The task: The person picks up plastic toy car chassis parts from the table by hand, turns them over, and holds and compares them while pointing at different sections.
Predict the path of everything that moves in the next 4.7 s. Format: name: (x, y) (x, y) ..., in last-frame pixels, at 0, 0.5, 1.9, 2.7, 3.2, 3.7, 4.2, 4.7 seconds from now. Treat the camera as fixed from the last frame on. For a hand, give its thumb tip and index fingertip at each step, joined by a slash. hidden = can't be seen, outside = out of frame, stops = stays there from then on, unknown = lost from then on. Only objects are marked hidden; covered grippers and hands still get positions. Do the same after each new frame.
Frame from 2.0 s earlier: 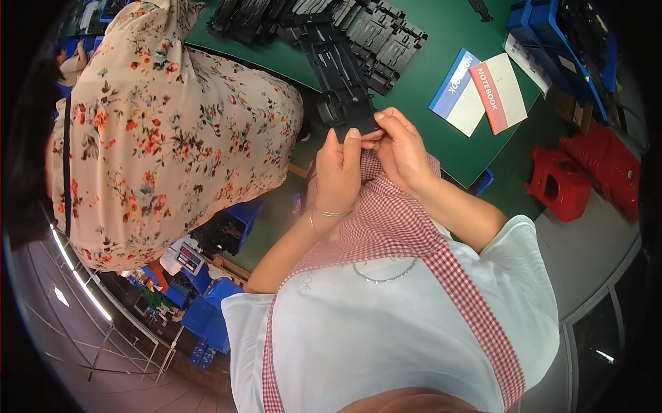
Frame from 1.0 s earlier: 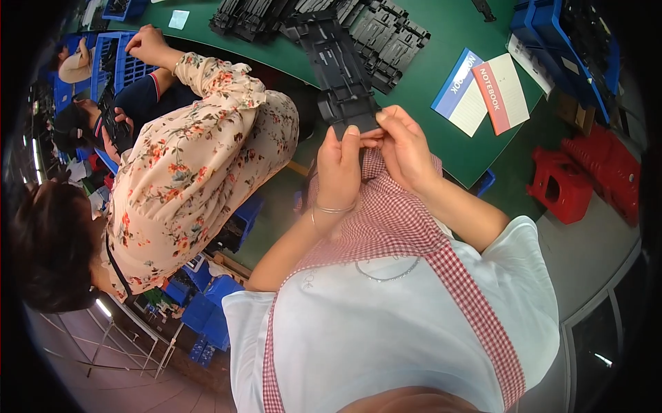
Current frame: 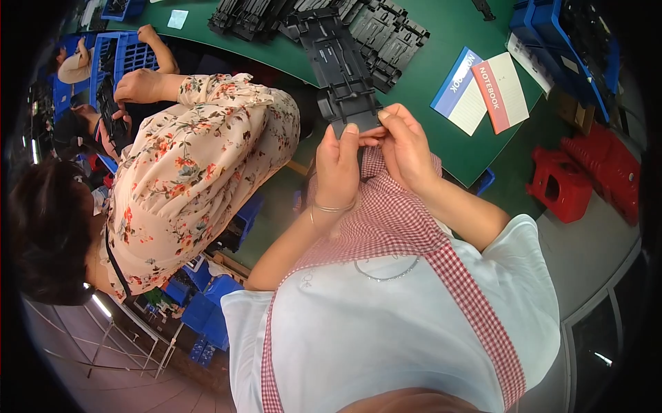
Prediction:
black plastic toy car chassis: (336, 70) (331, 74) (360, 149) (362, 139) (330, 168) (356, 124) (372, 94) (372, 95)
left hand: (353, 122)/(369, 118) (347, 128)/(363, 123) (367, 203)/(368, 197) (372, 201)/(375, 197) (333, 205)/(354, 203) (351, 176)/(365, 168) (366, 140)/(384, 138) (371, 147)/(385, 143)
right hand: (386, 113)/(383, 118) (378, 117)/(376, 123) (394, 192)/(389, 192) (408, 171)/(396, 171) (374, 210)/(365, 198) (386, 175)/(380, 179) (401, 143)/(396, 146) (402, 143)/(399, 148)

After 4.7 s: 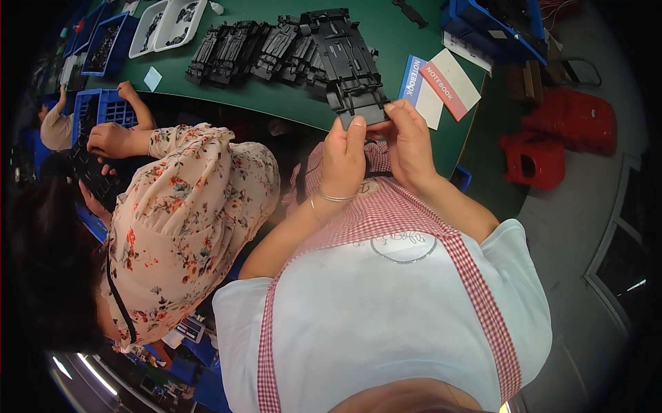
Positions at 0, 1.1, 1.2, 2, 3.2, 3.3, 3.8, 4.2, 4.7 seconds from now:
black plastic toy car chassis: (346, 64) (389, 86) (390, 85) (389, 83) (347, 73) (344, 71) (348, 63) (315, 120) (328, 122)
left hand: (360, 118)/(373, 114) (367, 146)/(376, 149) (368, 148)/(375, 151) (359, 148)/(375, 143) (335, 118)/(362, 119) (336, 116)/(363, 118) (318, 111)/(340, 108) (295, 108)/(332, 92) (320, 114)/(342, 104)
right hand: (391, 106)/(389, 112) (429, 58)/(416, 61) (428, 58)/(416, 61) (427, 60)/(417, 63) (402, 101)/(373, 96) (394, 109)/(366, 101) (405, 100)/(385, 89) (380, 135)/(361, 135) (382, 142)/(365, 141)

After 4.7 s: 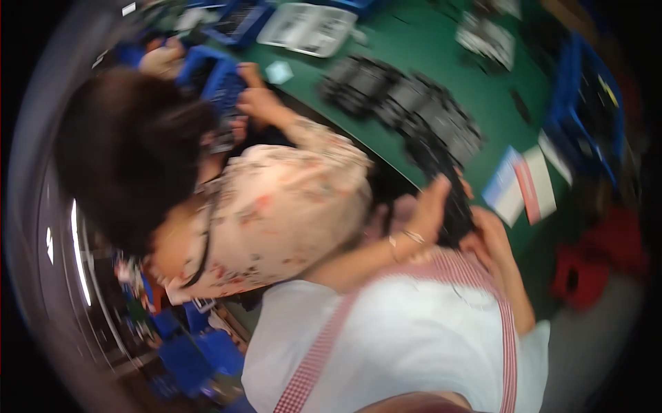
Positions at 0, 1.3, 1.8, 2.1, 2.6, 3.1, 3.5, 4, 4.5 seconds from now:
black plastic toy car chassis: (443, 186) (462, 191) (458, 217) (450, 211) (444, 219) (447, 230) (448, 228) (451, 226) (454, 218)
left hand: (443, 177)/(458, 176) (459, 182)/(482, 179) (442, 185)/(485, 191) (435, 184)/(477, 189) (432, 180)/(474, 200) (432, 190)/(475, 242) (441, 189)/(476, 243) (454, 194)/(479, 237) (457, 187)/(482, 230)
right hand: (475, 218)/(462, 212) (491, 236)/(475, 218) (489, 268)/(471, 243) (483, 262)/(466, 242) (504, 239)/(485, 235) (490, 224)/(492, 210) (484, 215)/(483, 198) (487, 207)/(491, 198) (490, 200)/(494, 192)

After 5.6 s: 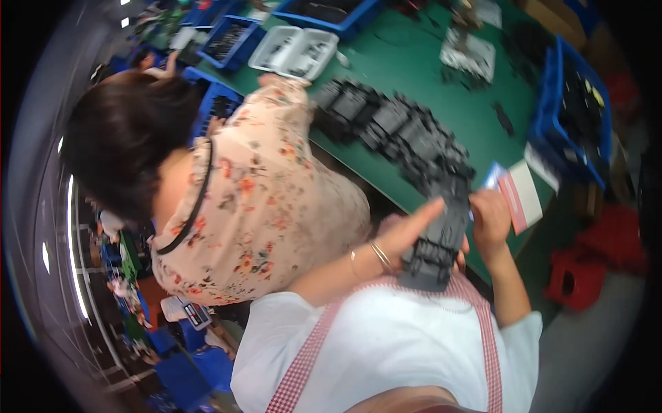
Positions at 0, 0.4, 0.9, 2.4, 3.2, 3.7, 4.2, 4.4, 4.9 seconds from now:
black plastic toy car chassis: (439, 229) (445, 180) (447, 137) (494, 197) (417, 191) (408, 184) (417, 195) (416, 197) (405, 189)
black plastic toy car chassis: (385, 121) (385, 121) (385, 121) (385, 121) (391, 102) (424, 106) (440, 109) (440, 110) (446, 100)
left hand: (438, 197)/(466, 234) (429, 151)/(472, 185) (424, 110)/(469, 136) (468, 228)/(487, 189) (407, 229)/(411, 180) (412, 214)/(405, 169) (419, 217)/(416, 174) (417, 216)/(417, 173) (424, 207)/(413, 186)
right hand: (472, 205)/(476, 202) (483, 181)/(475, 171) (486, 179)/(492, 159) (452, 206)/(449, 197) (402, 100)/(401, 106) (444, 85)/(446, 95) (465, 88)/(468, 98) (466, 89)/(469, 100) (464, 98)/(467, 112)

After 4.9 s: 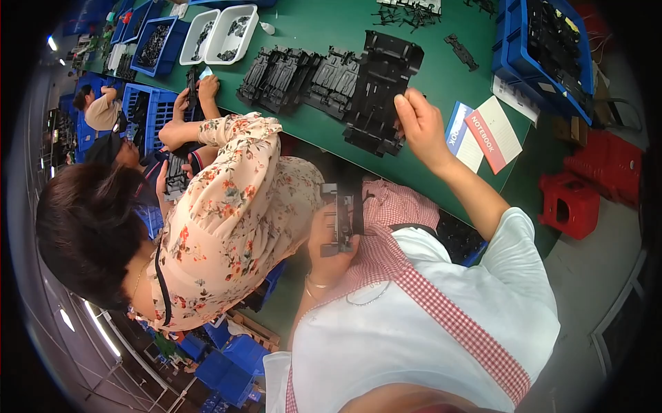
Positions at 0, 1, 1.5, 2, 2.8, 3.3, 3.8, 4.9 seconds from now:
black plastic toy car chassis: (340, 219) (354, 215) (354, 222) (351, 211) (367, 166) (363, 147) (351, 143) (329, 160)
black plastic toy car chassis: (383, 93) (370, 107) (298, 131) (302, 122) (305, 94) (301, 85) (281, 75) (253, 125)
left hand: (362, 235)/(349, 212) (369, 239)/(352, 206) (369, 244)/(347, 211) (366, 239)/(343, 200) (370, 200)/(351, 155) (368, 184)/(349, 137) (357, 172)/(338, 133) (336, 189)/(314, 149)
right hand: (400, 99)/(407, 115) (403, 86)/(399, 97) (346, 98)/(346, 109) (355, 97)/(355, 107) (372, 74)/(372, 81) (368, 71)/(369, 77) (351, 74)/(358, 80) (334, 103)/(342, 104)

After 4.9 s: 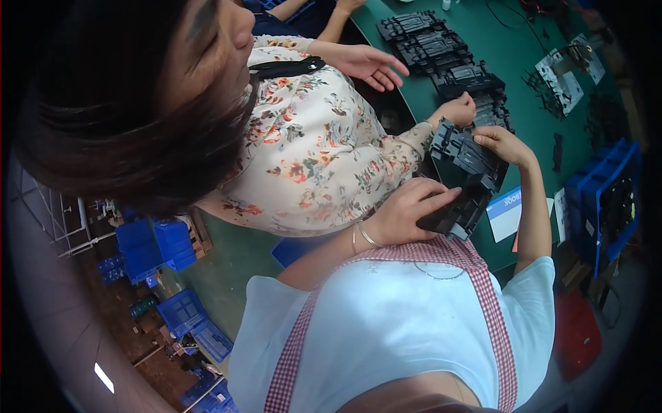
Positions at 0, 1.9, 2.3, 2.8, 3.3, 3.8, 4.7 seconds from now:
black plastic toy car chassis: (458, 209) (490, 220) (499, 215) (504, 217) (503, 224) (502, 227) (507, 232)
black plastic toy car chassis: (469, 153) (303, 16) stops
left hand: (439, 233)/(458, 191) (465, 240)/(494, 209) (477, 236)/(503, 205) (482, 236)/(509, 206) (480, 243)/(507, 214) (478, 246)/(507, 217) (480, 251)/(510, 219)
right hand: (476, 139)/(478, 143) (492, 154)/(484, 153) stops

